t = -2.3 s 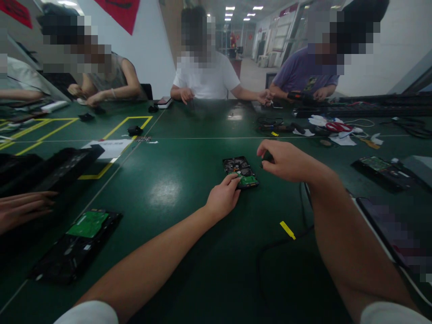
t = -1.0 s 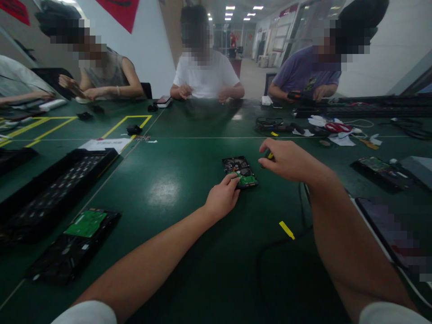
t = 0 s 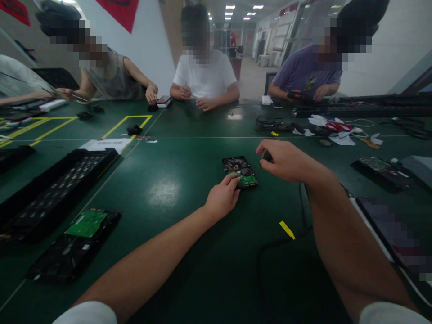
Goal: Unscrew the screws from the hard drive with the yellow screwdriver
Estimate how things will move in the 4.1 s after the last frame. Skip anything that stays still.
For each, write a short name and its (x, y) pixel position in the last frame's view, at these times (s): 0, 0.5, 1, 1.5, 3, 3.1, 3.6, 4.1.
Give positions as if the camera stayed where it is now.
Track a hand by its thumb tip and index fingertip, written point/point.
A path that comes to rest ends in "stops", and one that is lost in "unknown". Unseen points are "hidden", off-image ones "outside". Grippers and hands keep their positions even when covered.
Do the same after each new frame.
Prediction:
right hand: (262, 160)/(259, 155) (262, 160)/(258, 154) (261, 159)/(260, 151) (262, 159)/(258, 152) (260, 149)/(257, 158) (260, 149)/(256, 158) (258, 150)/(257, 157) (263, 148)/(259, 157)

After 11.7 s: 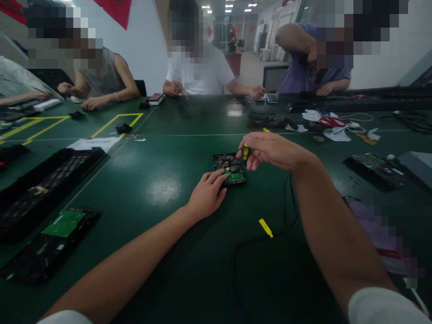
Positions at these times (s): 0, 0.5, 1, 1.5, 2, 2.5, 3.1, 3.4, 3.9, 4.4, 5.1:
right hand: (240, 139)/(241, 148) (240, 145)/(246, 149) (240, 140)/(239, 151) (240, 148)/(243, 149) (240, 142)/(236, 150) (240, 147)/(246, 147) (240, 145)/(236, 150) (240, 149)/(244, 151) stops

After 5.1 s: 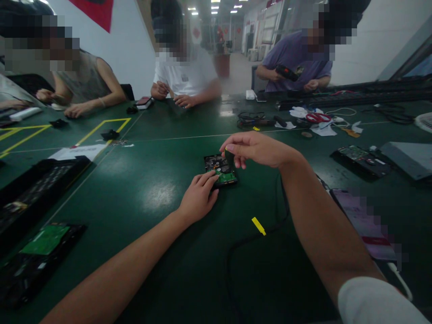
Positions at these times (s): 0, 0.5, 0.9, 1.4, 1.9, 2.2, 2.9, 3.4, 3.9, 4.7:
right hand: (223, 150)/(222, 154) (224, 149)/(225, 152) (224, 148)/(224, 151) (225, 148)/(228, 153) (227, 147)/(232, 149) (227, 140)/(230, 148) (227, 146)/(232, 147) (230, 140)/(230, 148) (228, 147)/(232, 152) (234, 149)/(237, 149)

